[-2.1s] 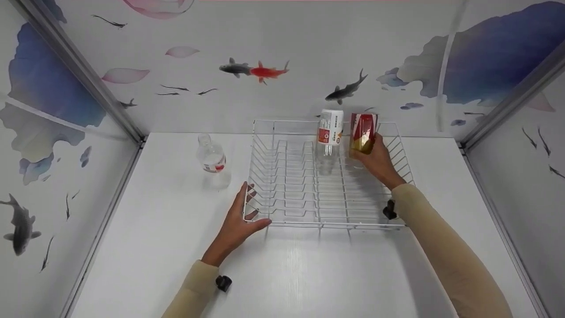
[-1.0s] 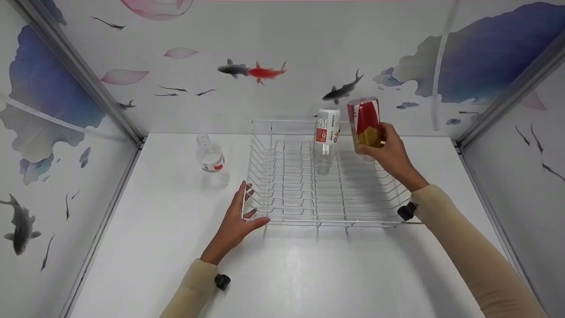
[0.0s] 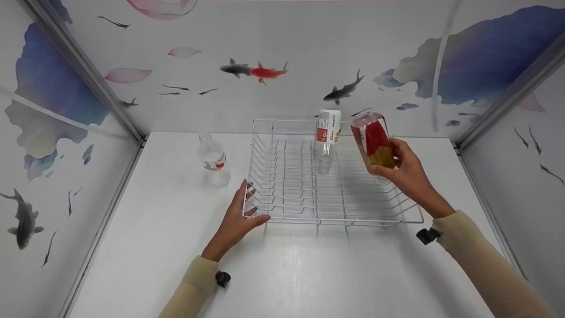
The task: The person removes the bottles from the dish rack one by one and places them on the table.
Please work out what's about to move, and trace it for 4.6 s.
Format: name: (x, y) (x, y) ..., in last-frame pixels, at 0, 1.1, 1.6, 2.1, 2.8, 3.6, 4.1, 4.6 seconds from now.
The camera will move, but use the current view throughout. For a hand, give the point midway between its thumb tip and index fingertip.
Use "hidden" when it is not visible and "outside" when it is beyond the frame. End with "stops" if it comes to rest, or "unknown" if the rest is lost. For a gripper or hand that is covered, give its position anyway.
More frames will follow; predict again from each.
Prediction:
bottle with red and gold label: (374, 145) (375, 151) (371, 158) (368, 166) (362, 173) (349, 187) (343, 195) (340, 200)
left hand: (264, 197) (263, 197) (263, 198) (258, 197) (260, 198) (267, 199) (273, 202) (286, 206)
right hand: (380, 154) (381, 160) (379, 167) (376, 176) (369, 183) (357, 194) (351, 201) (347, 206)

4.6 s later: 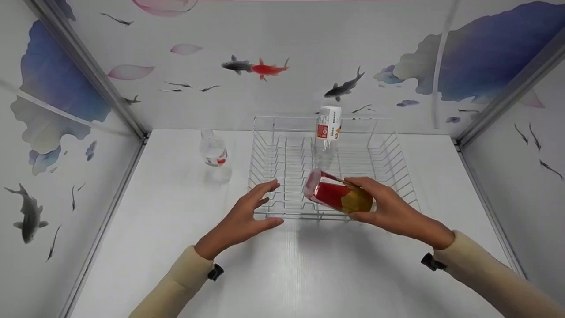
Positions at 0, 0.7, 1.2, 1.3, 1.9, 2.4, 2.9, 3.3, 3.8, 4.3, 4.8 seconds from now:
bottle with red and gold label: (340, 195) (339, 202) (337, 204) (336, 205) (330, 212) (324, 224) (322, 227) (320, 230) (312, 218) (294, 203) (277, 199)
left hand: (287, 201) (306, 204) (311, 201) (311, 201) (316, 210) (320, 223) (324, 226) (324, 232) (311, 222) (294, 211) (281, 206)
right hand: (348, 201) (349, 207) (347, 209) (346, 210) (341, 215) (335, 224) (333, 228) (331, 230) (347, 191) (360, 168) (364, 162)

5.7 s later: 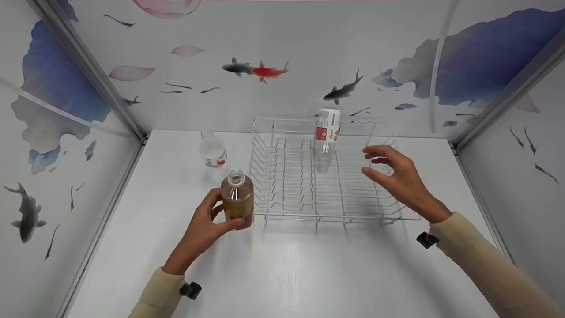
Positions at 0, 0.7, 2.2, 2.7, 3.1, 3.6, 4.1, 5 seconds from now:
bottle with red and gold label: (237, 200) (218, 198) (193, 198) stops
left hand: (245, 204) (225, 202) (201, 202) (197, 200) (197, 200) (198, 199) (193, 213) (222, 220)
right hand: (366, 162) (364, 158) (356, 150) (354, 149) (355, 148) (356, 148) (357, 148) (350, 146)

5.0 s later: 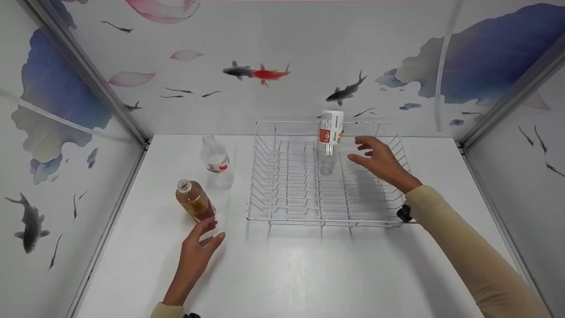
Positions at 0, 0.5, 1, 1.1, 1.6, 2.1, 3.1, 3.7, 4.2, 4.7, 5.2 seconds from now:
clear bottle with white and orange label: (330, 140) (330, 140) (330, 140) (330, 140) (330, 140) (330, 140) (330, 140) (331, 137) (343, 129) (355, 129) (364, 130)
left hand: (225, 226) (241, 219) (248, 213) (249, 212) (255, 206) (259, 204) (264, 198) stops
right hand: (354, 148) (352, 145) (349, 146) (349, 146) (344, 146) (337, 147) (334, 146) (337, 146) (348, 142) (359, 142) (368, 143)

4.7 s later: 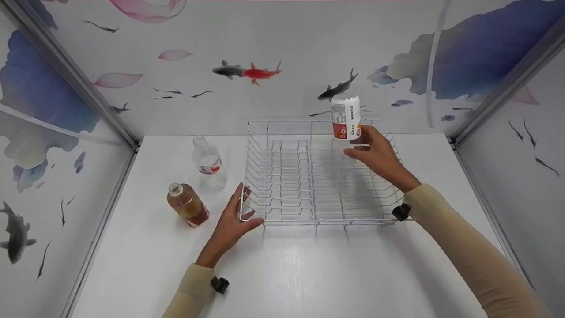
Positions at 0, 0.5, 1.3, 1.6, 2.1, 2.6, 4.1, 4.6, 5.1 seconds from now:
clear bottle with white and orange label: (347, 127) (357, 129) (368, 137) (369, 141) (370, 147) (371, 151) (362, 164) (361, 167) (360, 171)
right hand: (352, 140) (361, 141) (372, 151) (374, 156) (376, 163) (378, 167) (373, 180) (373, 183) (372, 187)

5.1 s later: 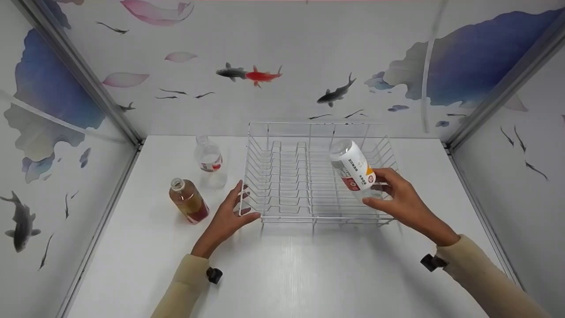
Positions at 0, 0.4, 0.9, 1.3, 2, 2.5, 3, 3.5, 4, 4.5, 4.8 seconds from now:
clear bottle with white and orange label: (356, 171) (352, 175) (347, 180) (341, 182) (331, 189) (327, 192) (325, 195) (323, 198) (322, 201) (319, 207) (315, 210)
left hand: (256, 196) (255, 195) (254, 193) (257, 192) (267, 197) (273, 200) (284, 205) (294, 206) (297, 203) (307, 209) (310, 212)
right hand: (366, 187) (364, 191) (360, 193) (356, 194) (348, 198) (345, 200) (344, 202) (342, 204) (341, 206) (337, 209) (334, 212)

